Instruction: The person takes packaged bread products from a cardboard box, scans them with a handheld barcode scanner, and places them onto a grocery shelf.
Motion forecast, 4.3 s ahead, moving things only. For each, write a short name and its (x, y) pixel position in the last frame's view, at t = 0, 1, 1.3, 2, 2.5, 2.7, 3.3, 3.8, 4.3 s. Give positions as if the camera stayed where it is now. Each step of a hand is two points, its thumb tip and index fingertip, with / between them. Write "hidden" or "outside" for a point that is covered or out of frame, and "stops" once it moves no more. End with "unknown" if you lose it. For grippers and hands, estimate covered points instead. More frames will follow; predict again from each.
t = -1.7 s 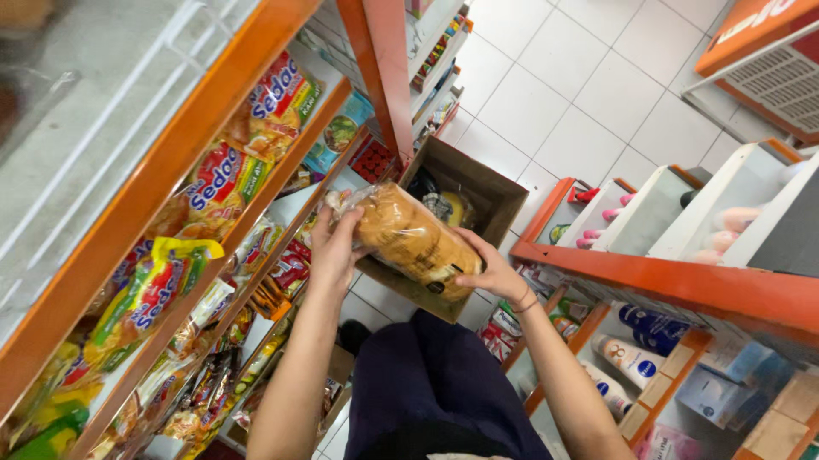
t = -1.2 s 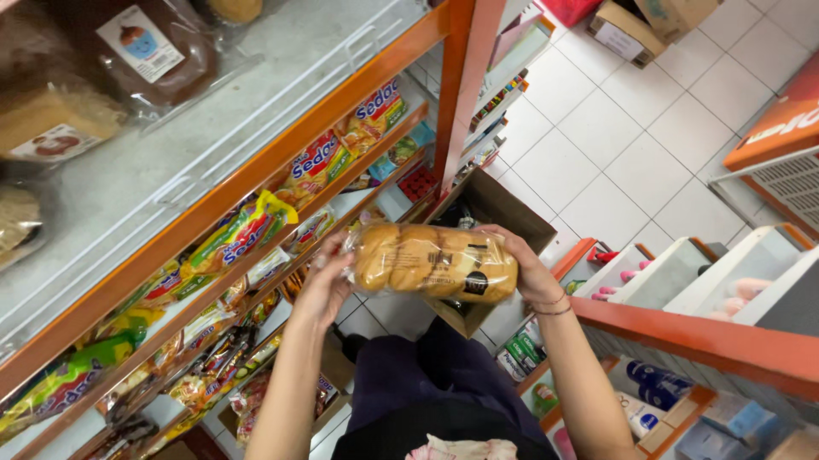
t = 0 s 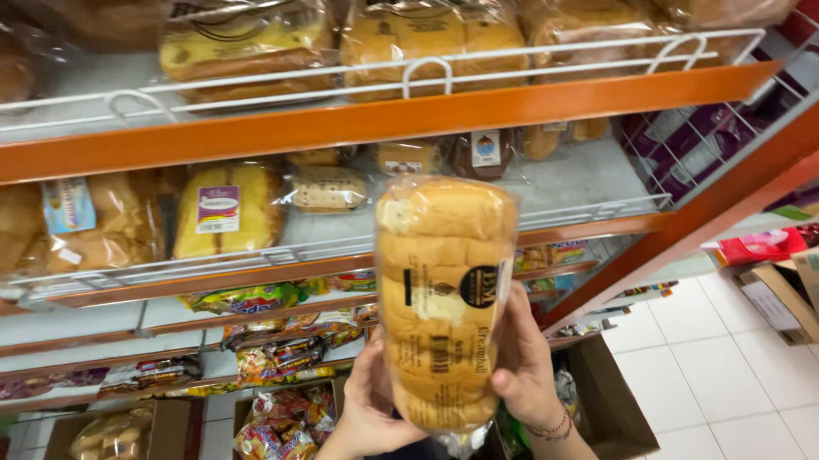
long bag of golden bread rolls: (444, 304) (151, 142) (143, 130) (188, 123) (140, 102) (125, 91) (115, 59) (109, 39) (121, 45)
left hand: (438, 426)/(383, 342) (175, 330)/(77, 229) (169, 299)/(83, 203) (195, 262)/(129, 175) (160, 214)/(68, 120) (154, 197)/(52, 102) (136, 162)/(26, 61) (128, 131)/(21, 53) (114, 140)/(70, 90)
right hand: (493, 377)/(504, 284) (189, 329)/(210, 172) (154, 292)/(208, 145) (183, 247)/(264, 128) (149, 262)/(225, 114) (144, 233)/(190, 89) (184, 149)/(162, 42) (177, 124)/(183, 39) (129, 137)/(134, 42)

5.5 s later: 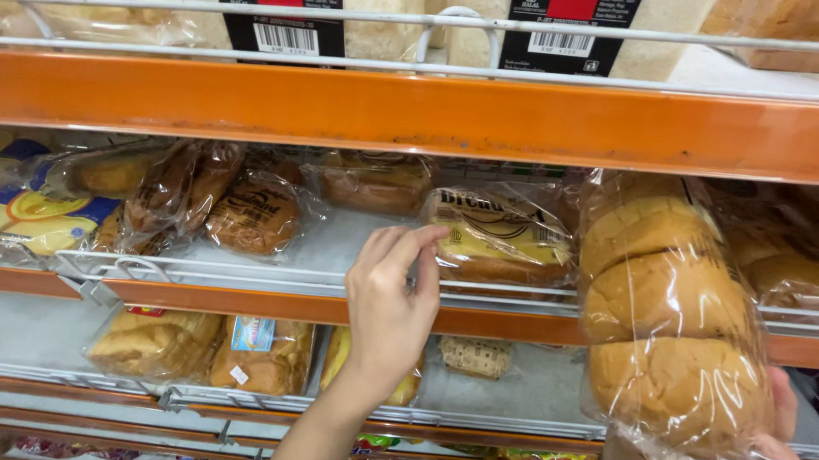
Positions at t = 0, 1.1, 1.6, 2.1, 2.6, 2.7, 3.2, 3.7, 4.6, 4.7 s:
long bag of golden bread rolls: (665, 313) (648, 311) (631, 308) (584, 295) (548, 279) (542, 283) (532, 245) (522, 231) (516, 246) (516, 246)
yellow BreadMart bread pack: (499, 233) (502, 241) (383, 238) (367, 223) (374, 220) (382, 227) stops
left hand: (427, 247)/(440, 229) (455, 257)/(480, 252) (277, 266)/(287, 247) (384, 284)/(400, 245) (423, 322)/(409, 274) (473, 418)/(463, 330) (499, 314)/(490, 258) (491, 301)/(507, 259) (506, 361)/(521, 325) (509, 386)/(521, 359)
right hand: (719, 361)/(746, 325) (688, 342)/(730, 317) (671, 345)/(735, 334) (592, 347)/(669, 353) (530, 361)/(604, 344) (524, 361)/(599, 335) (534, 299)/(579, 250) (538, 299)/(557, 262) (535, 334)/(553, 304) (543, 356)/(568, 334)

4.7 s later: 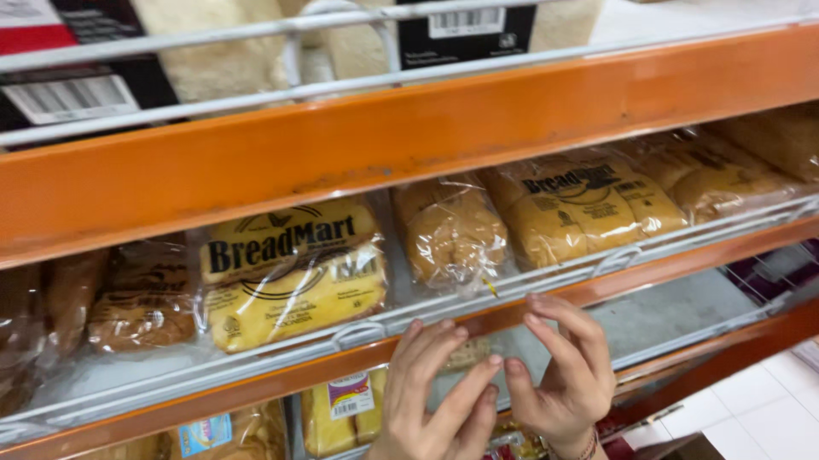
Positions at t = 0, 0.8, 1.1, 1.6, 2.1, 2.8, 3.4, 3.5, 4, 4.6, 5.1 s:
black and white checkered cloth: hidden outside outside outside (643, 443) (775, 429) (775, 429) (775, 429) (705, 452) outside outside
left hand: (486, 388)/(492, 360) outside outside outside (652, 450)/(661, 447) outside outside outside outside/(697, 458) outside (686, 454)/(684, 449)
right hand: (511, 344)/(531, 315) outside outside outside outside outside outside outside outside outside outside

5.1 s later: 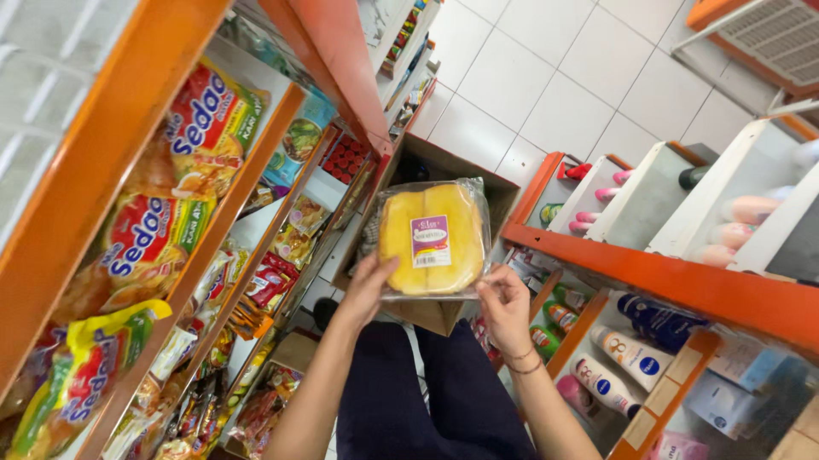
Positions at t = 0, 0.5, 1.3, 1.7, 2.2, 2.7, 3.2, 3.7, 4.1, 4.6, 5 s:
yellow bread pack with purple label: (431, 239) (329, 362) outside outside outside outside outside outside outside hidden hidden
left hand: (397, 260)/(403, 244) outside/(229, 426) outside outside outside outside outside outside outside (373, 351)/(371, 331) (404, 245)/(412, 221)
right hand: (479, 283)/(487, 285) (365, 449)/(369, 354) outside outside outside outside outside outside outside (438, 317)/(435, 308) (442, 259)/(441, 252)

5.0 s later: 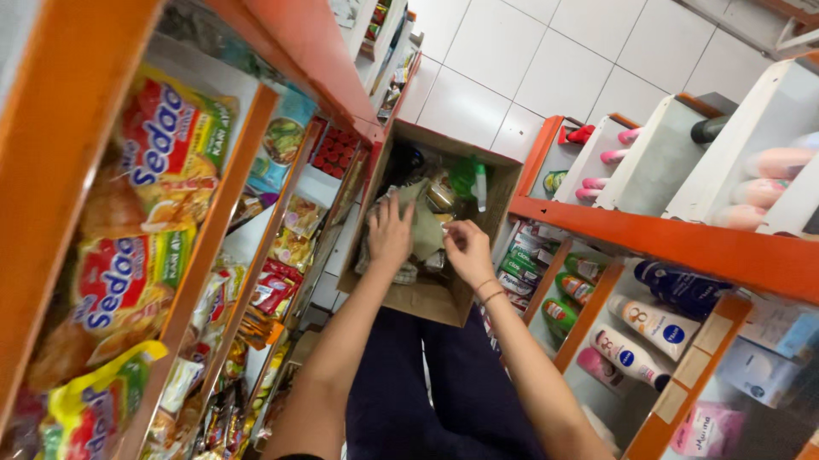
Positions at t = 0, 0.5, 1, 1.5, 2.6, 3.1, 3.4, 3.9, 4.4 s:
black and white checkered cloth: (380, 236) (369, 246) (369, 256) (391, 261) (323, 236) (386, 227) stops
olive green cloth: (420, 224) (408, 248) (412, 242) (395, 233) (402, 235) (409, 227) (439, 237) (398, 296) (424, 322)
small spotted cake in clear wrapper: (444, 227) (430, 223) (433, 220) (441, 207) (485, 243) (510, 233) (513, 294) (453, 315) (464, 382)
left hand: (404, 225)/(409, 200) (393, 245)/(392, 245) (404, 255)/(402, 218) (378, 247)/(378, 236) (394, 239)/(407, 208) (405, 243)/(399, 213) (425, 368)/(441, 310) (431, 433)/(400, 357) outside/(440, 439)
right hand: (446, 235)/(444, 228) (424, 226)/(449, 205) (425, 223)/(448, 215) (435, 216)/(456, 197) (506, 255)/(505, 214) (534, 247)/(528, 210) (555, 288)/(514, 231) (473, 298)/(431, 246) (463, 347)/(394, 276)

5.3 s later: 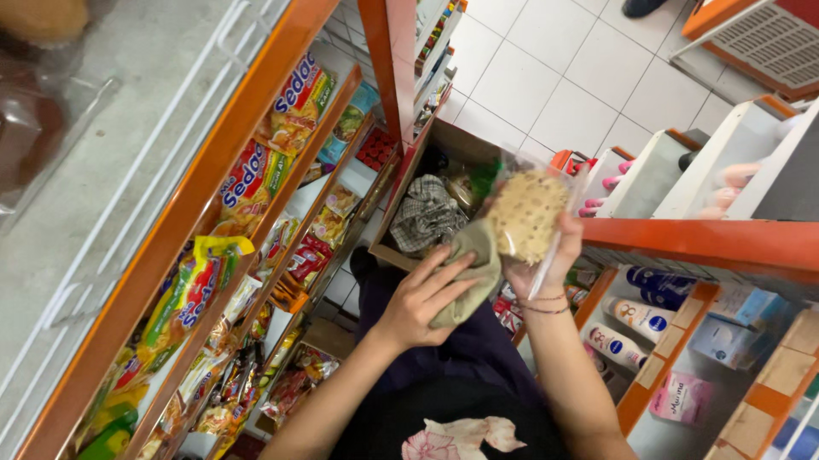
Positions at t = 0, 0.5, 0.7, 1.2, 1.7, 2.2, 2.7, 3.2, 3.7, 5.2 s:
black and white checkered cloth: (425, 215) (425, 215) (425, 215) (448, 195) (507, 177) (500, 155) (466, 196) (461, 215) (466, 224) hidden
olive green cloth: (468, 268) (466, 223) (475, 204) (480, 204) (480, 204) (480, 204) (480, 204) (480, 204) (480, 204) hidden
small spotted cake in clear wrapper: (527, 213) (551, 254) (544, 261) (531, 248) (512, 245) (504, 229) (549, 207) (561, 237) (536, 250) (507, 220)
black handheld barcode scanner: (433, 161) (433, 161) (433, 161) (433, 161) (433, 161) (433, 161) (433, 161) (433, 161) (443, 179) (439, 229)
left hand: (457, 312)/(472, 278) (472, 234)/(461, 228) (484, 223)/(467, 206) (431, 238)/(439, 207) (507, 260)/(485, 192) (494, 229)/(492, 184) (459, 257)/(461, 224) (463, 250)/(461, 217) (436, 205)/(436, 184) (442, 284)/(444, 247)
right hand: (564, 218)/(526, 176) (582, 254)/(552, 233) (573, 261)/(547, 244) (557, 248)/(529, 234) (521, 243)/(509, 208) (528, 225)/(504, 188) (594, 199)/(553, 170) (601, 234)/(558, 213) (570, 245)/(532, 226) (509, 251)/(520, 191)

